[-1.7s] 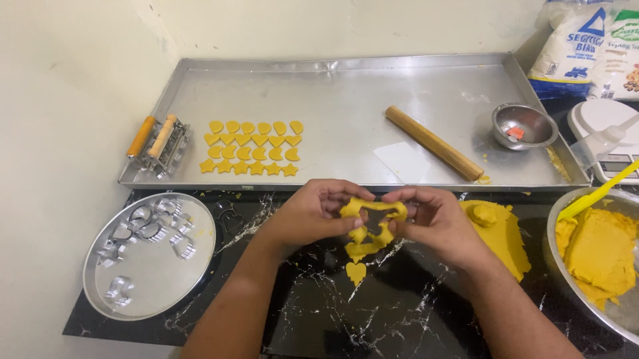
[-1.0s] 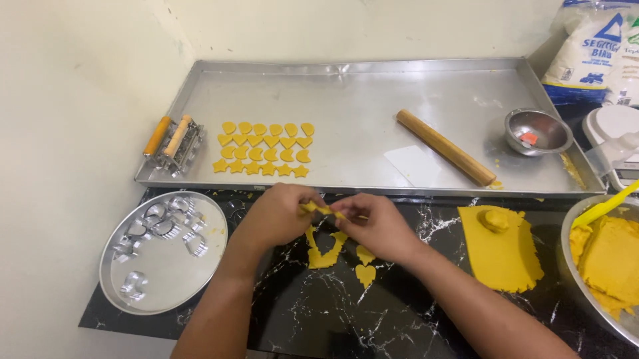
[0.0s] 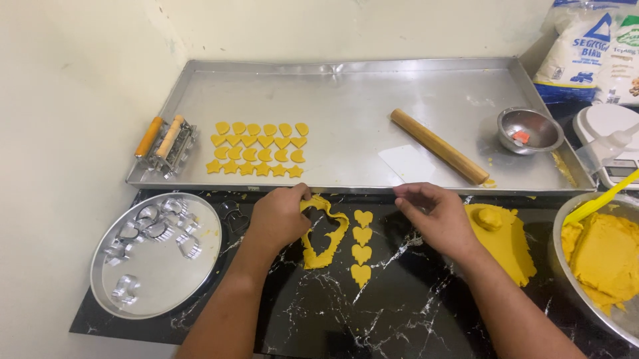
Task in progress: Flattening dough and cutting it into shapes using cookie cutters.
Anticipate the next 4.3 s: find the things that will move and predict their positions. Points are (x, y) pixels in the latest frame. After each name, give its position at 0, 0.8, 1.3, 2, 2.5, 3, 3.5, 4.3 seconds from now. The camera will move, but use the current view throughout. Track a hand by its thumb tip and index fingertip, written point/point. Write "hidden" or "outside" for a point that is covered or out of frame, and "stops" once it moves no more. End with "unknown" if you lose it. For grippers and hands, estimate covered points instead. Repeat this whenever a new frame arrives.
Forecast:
yellow dough scrap with cut-out holes: (326, 231) (316, 241) (313, 250) stops
pastry brush with orange tip: (520, 138) (520, 138) (520, 138) (518, 139) (514, 135) (523, 129) (531, 120) (551, 101)
left hand: (304, 218)/(306, 198) (306, 235)/(307, 225) (323, 217)/(319, 205) (336, 203)/(332, 196) stops
right hand: (400, 204)/(397, 193) (402, 203)/(400, 192) (404, 202)/(402, 192) (510, 150)/(518, 137) (538, 130)/(547, 133) (561, 128)/(567, 130) (568, 122)/(574, 123) (584, 117)/(586, 118)

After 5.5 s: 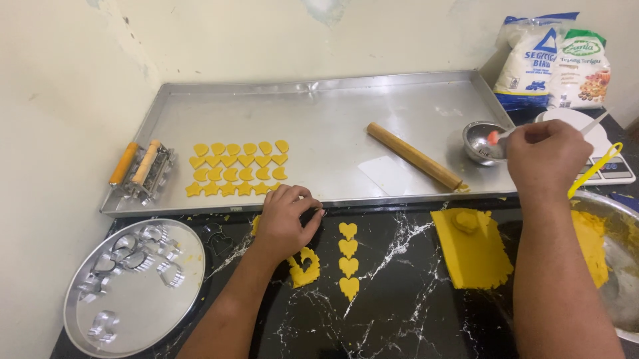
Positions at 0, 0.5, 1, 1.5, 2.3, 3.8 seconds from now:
pastry brush with orange tip: (497, 137) (487, 151) (459, 134) (352, 120) (272, 124) (284, 123)
left hand: (320, 215)/(318, 208) (322, 217)/(319, 209) (363, 189)/(358, 160) (352, 126)/(349, 119) (260, 107)/(257, 111) (278, 105)/(275, 110)
right hand: (525, 133)/(526, 137) (519, 142)/(522, 143) (483, 129)/(490, 132) (359, 113)/(367, 118) (342, 134)/(353, 125) (346, 135)/(353, 124)

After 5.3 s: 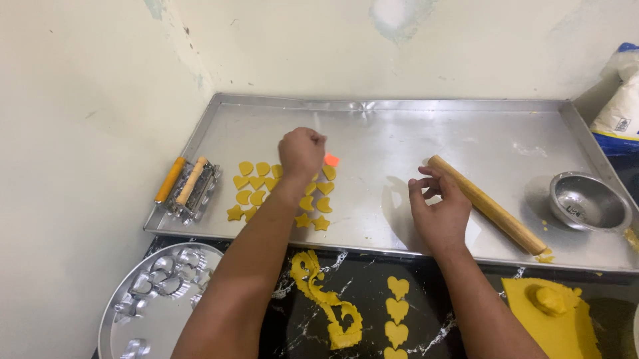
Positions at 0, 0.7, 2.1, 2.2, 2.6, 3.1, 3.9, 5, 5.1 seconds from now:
pastry brush with orange tip: (330, 159) (237, 155) (239, 153) (238, 122) (363, 187) (530, 201) (590, 232) stops
white plastic dough scraper: (472, 227) (472, 227) (472, 227) (472, 227) (472, 227) (472, 227) (445, 234) (468, 273) (461, 281)
left hand: (326, 138)/(321, 140) (229, 135)/(224, 138) (233, 132)/(228, 133) (241, 128)/(236, 130) (361, 189)/(358, 185) (406, 258)/(413, 241) (367, 276)/(376, 266) (389, 299)/(391, 287) (393, 303)/(395, 290)
right hand: (411, 185)/(422, 172) (410, 186)/(419, 173) (411, 184)/(420, 171) (411, 182)/(418, 171) (383, 215)/(387, 179) (544, 235)/(544, 229) (446, 243)/(461, 221) (478, 273)/(480, 265) (467, 278)/(472, 283)

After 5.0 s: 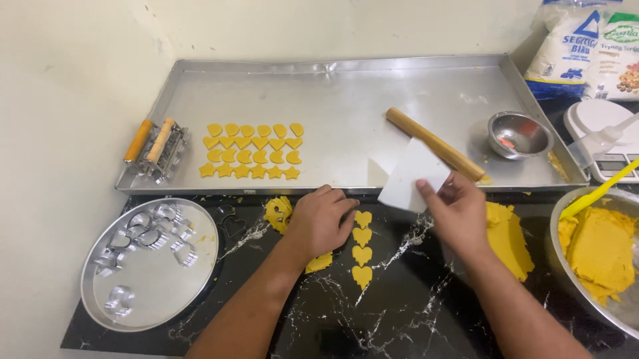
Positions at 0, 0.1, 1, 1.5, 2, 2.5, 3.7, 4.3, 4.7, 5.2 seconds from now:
white plastic dough scraper: (413, 177) (412, 189) (407, 196) (403, 196) (399, 195) (403, 203) (411, 186) (403, 175) (364, 109) (321, 80)
heart-shaped dough piece: (363, 218) (363, 218) (363, 218) (363, 218) (363, 221) (364, 210) (373, 215) (373, 210) (335, 138) (305, 109)
left hand: (353, 214)/(355, 205) (356, 216)/(358, 208) (363, 224)/(363, 212) (365, 226)/(363, 214) (366, 223)/(359, 215) (362, 208)/(360, 202) (368, 215)/(368, 209) (368, 208)/(365, 198) (304, 125)/(307, 121) (288, 127)/(300, 105)
right hand: (423, 182)/(426, 178) (416, 192)/(422, 197) (406, 197)/(413, 198) (404, 200)/(406, 197) (400, 202)/(399, 198) (411, 198)/(410, 202) (415, 190)/(410, 193) (413, 187)/(408, 190) (379, 125)/(377, 133) (333, 94)/(339, 97)

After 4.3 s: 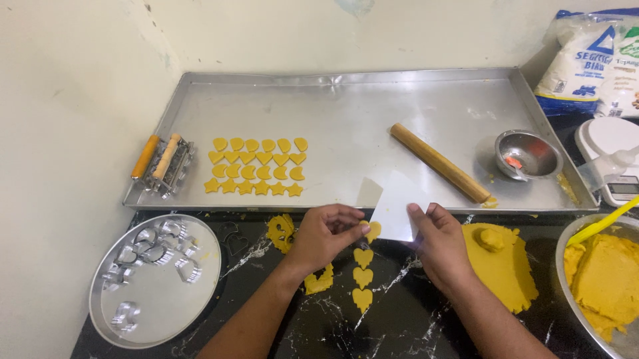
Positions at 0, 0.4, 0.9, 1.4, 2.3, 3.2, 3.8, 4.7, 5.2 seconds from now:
white plastic dough scraper: (398, 208) (366, 143) (330, 110) (318, 104) (321, 101) (344, 94) (395, 173) (393, 227) (386, 230)
heart-shaped dough piece: (372, 230) (335, 155) (306, 123) (303, 122) (303, 124) (304, 127) (298, 133) stops
left hand: (367, 230)/(364, 219) (302, 144)/(306, 139) (288, 142)/(301, 119) (293, 140)/(304, 117) (295, 134)/(300, 117) (289, 140)/(305, 125) (324, 197)/(338, 178) (359, 269)/(358, 259) (353, 267)/(356, 257)
right hand: (414, 208)/(409, 210) (380, 143)/(378, 150) (335, 108)/(342, 110) (323, 105)/(330, 105) (323, 109)/(330, 110) (349, 98)/(359, 101) (410, 171)/(409, 169) (402, 225)/(401, 220) (398, 228)/(396, 221)

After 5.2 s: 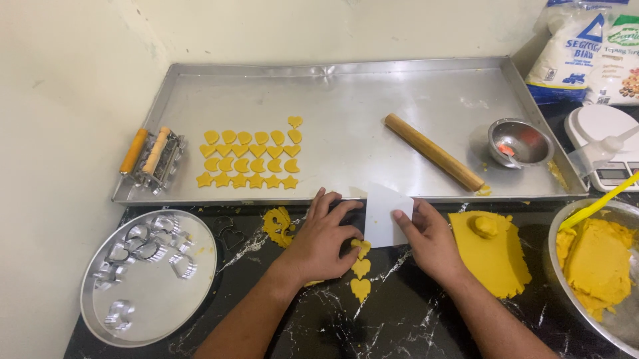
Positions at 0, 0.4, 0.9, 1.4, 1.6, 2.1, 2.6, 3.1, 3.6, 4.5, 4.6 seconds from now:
white plastic dough scraper: (387, 215) (383, 220) (390, 184) (380, 150) (379, 153) (379, 154) (376, 152) (380, 149) (389, 199) (396, 237) (398, 232)
heart-shaped dough piece: (361, 247) (361, 249) (353, 210) (285, 122) stops
left hand: (356, 252)/(358, 242) (355, 251)/(351, 247) (346, 211)/(347, 206) (279, 116)/(280, 112) (278, 116)/(279, 114) (277, 124)/(283, 117) (280, 124)/(286, 117) (278, 115)/(286, 108) (346, 217)/(348, 204) (363, 271)/(361, 258) (361, 271)/(361, 263)
right hand: (399, 213)/(397, 206) (394, 217)/(391, 206) (401, 186)/(398, 184) (390, 155)/(392, 150) (389, 155)/(391, 152) (388, 155)/(389, 151) (386, 154)/(388, 152) (391, 152)/(393, 150) (401, 196)/(398, 189) (408, 237)/(407, 236) (409, 234)/(414, 238)

